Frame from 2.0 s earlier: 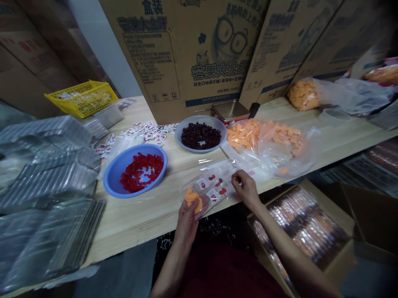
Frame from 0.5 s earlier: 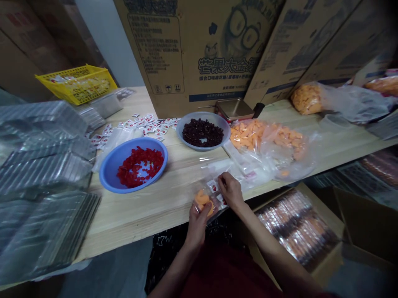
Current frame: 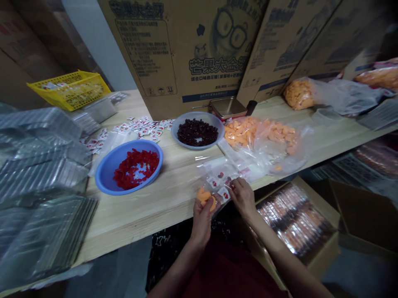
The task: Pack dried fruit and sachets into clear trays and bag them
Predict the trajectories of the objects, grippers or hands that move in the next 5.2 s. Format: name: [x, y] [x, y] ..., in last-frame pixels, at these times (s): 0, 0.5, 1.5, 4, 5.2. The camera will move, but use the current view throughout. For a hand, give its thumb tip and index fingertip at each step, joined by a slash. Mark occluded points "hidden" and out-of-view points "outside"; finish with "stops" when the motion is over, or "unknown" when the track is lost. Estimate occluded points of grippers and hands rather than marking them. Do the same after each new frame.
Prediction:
filled clear snack tray: [215, 190] [224, 185] [256, 195] hidden hidden
small clear packaging bag: [219, 178] [228, 177] [257, 191] hidden hidden
left hand: [214, 197]/[212, 192] [214, 196]/[214, 191] [248, 204]/[250, 184] outside outside
right hand: [229, 186]/[228, 187] [226, 192]/[225, 195] [281, 213]/[266, 203] [183, 219]/[177, 213] [168, 183]/[170, 181]

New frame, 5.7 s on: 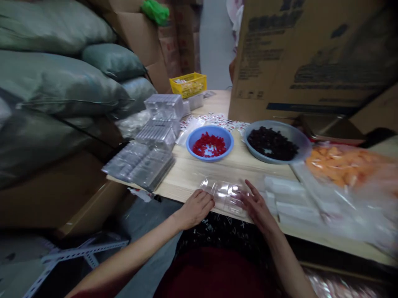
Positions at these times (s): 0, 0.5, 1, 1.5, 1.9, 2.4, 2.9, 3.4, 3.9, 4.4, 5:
clear compartment tray: [224, 195] [229, 184] [240, 196] [228, 192] [230, 188] stops
red dried fruit piece: hidden hidden hidden hidden hidden hidden hidden [212, 144] [242, 183] stops
dark dried fruit piece: hidden hidden hidden hidden hidden hidden hidden [281, 142] [246, 183] stops
left hand: [209, 207]/[213, 207] [223, 199]/[226, 196] [227, 202]/[228, 202] [214, 192]/[219, 180] [216, 182]/[220, 173] [222, 151]/[224, 149] [221, 151]/[224, 151] [213, 145]/[214, 142] [245, 184]/[245, 186] [214, 154]/[215, 154] [241, 176]/[243, 175]
right hand: [245, 191]/[244, 180] [239, 201]/[238, 189] [252, 207]/[252, 198] [245, 188]/[247, 182] [237, 205]/[234, 194] [255, 200]/[252, 193] [275, 145]/[271, 143] [280, 143]/[283, 143] [249, 184]/[246, 186] [288, 158]/[283, 157] [276, 148]/[273, 147]

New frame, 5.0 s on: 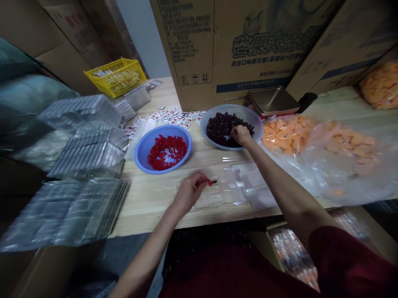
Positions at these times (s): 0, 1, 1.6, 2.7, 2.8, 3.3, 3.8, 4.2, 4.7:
red dried fruit piece: [202, 181] [212, 191] stops
left hand: [205, 182]/[208, 179] [180, 149]/[176, 138] [174, 143]/[174, 143] [214, 199]/[218, 196] [185, 177]/[188, 172] [178, 160]/[177, 153] [152, 144]/[153, 145] [160, 159]/[160, 156] [165, 158]/[161, 148]
right hand: [235, 134]/[232, 134] [229, 188]/[224, 184] [227, 192]/[221, 191] [221, 202]/[215, 203] [224, 202]/[218, 200] [240, 193]/[235, 189] unknown

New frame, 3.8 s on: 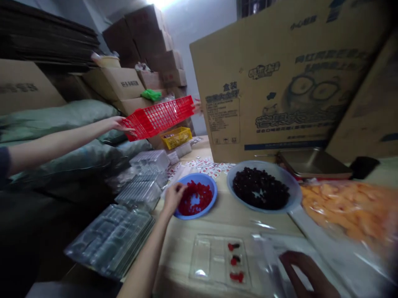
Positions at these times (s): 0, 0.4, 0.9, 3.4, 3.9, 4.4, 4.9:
blue bowl of red fruit: [193, 196] [193, 196] [193, 196] [193, 196] [195, 197] [190, 212] [189, 204]
bunch of red and white sachets: [204, 166] [204, 166] [204, 166] [204, 166] [204, 166] [205, 168] [223, 187]
left hand: [184, 187]/[185, 188] [187, 202]/[188, 200] [192, 202]/[190, 192] [205, 182]/[206, 179] [183, 187]/[184, 177] [170, 194]/[176, 183] [173, 188]/[176, 180]

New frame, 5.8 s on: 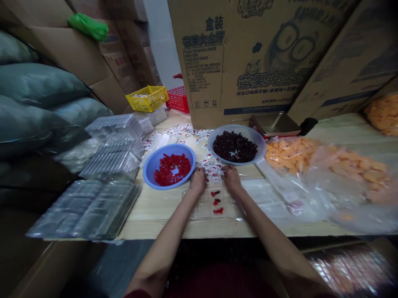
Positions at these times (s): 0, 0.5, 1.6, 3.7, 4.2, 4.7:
red and white sachet: [206, 178] [204, 195] [208, 207] [204, 193] stops
red and white sachet: hidden [225, 174] [208, 215] [206, 208] stops
open plastic bag of mango slices: [330, 168] [330, 168] [330, 168] [321, 166] [316, 165] [311, 165]
left hand: [205, 174]/[206, 172] [198, 192]/[201, 194] [203, 209]/[212, 203] [246, 192]/[247, 190] [244, 196]/[245, 195] [336, 190]/[334, 182]
right hand: [225, 174]/[222, 169] [230, 175]/[226, 175] [218, 224]/[211, 222] [349, 156]/[343, 156] unknown

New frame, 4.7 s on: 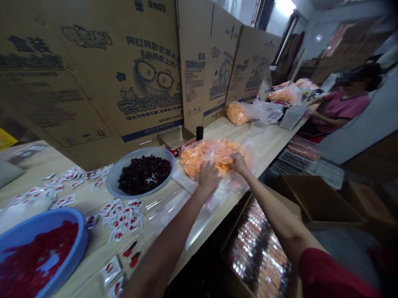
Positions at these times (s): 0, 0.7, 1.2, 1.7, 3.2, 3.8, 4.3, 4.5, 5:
handful of dried mango slices: hidden [228, 168] [234, 175] outside outside outside stops
left hand: [223, 177]/[222, 171] [204, 196]/[208, 190] [174, 217]/[178, 211] outside outside outside/[97, 287] unknown
right hand: [227, 162]/[228, 158] [228, 174]/[226, 164] [232, 170]/[233, 170] outside/[80, 297] outside [95, 274]/[75, 290] [137, 290]/[135, 278] [138, 290]/[138, 274] outside/[84, 279]

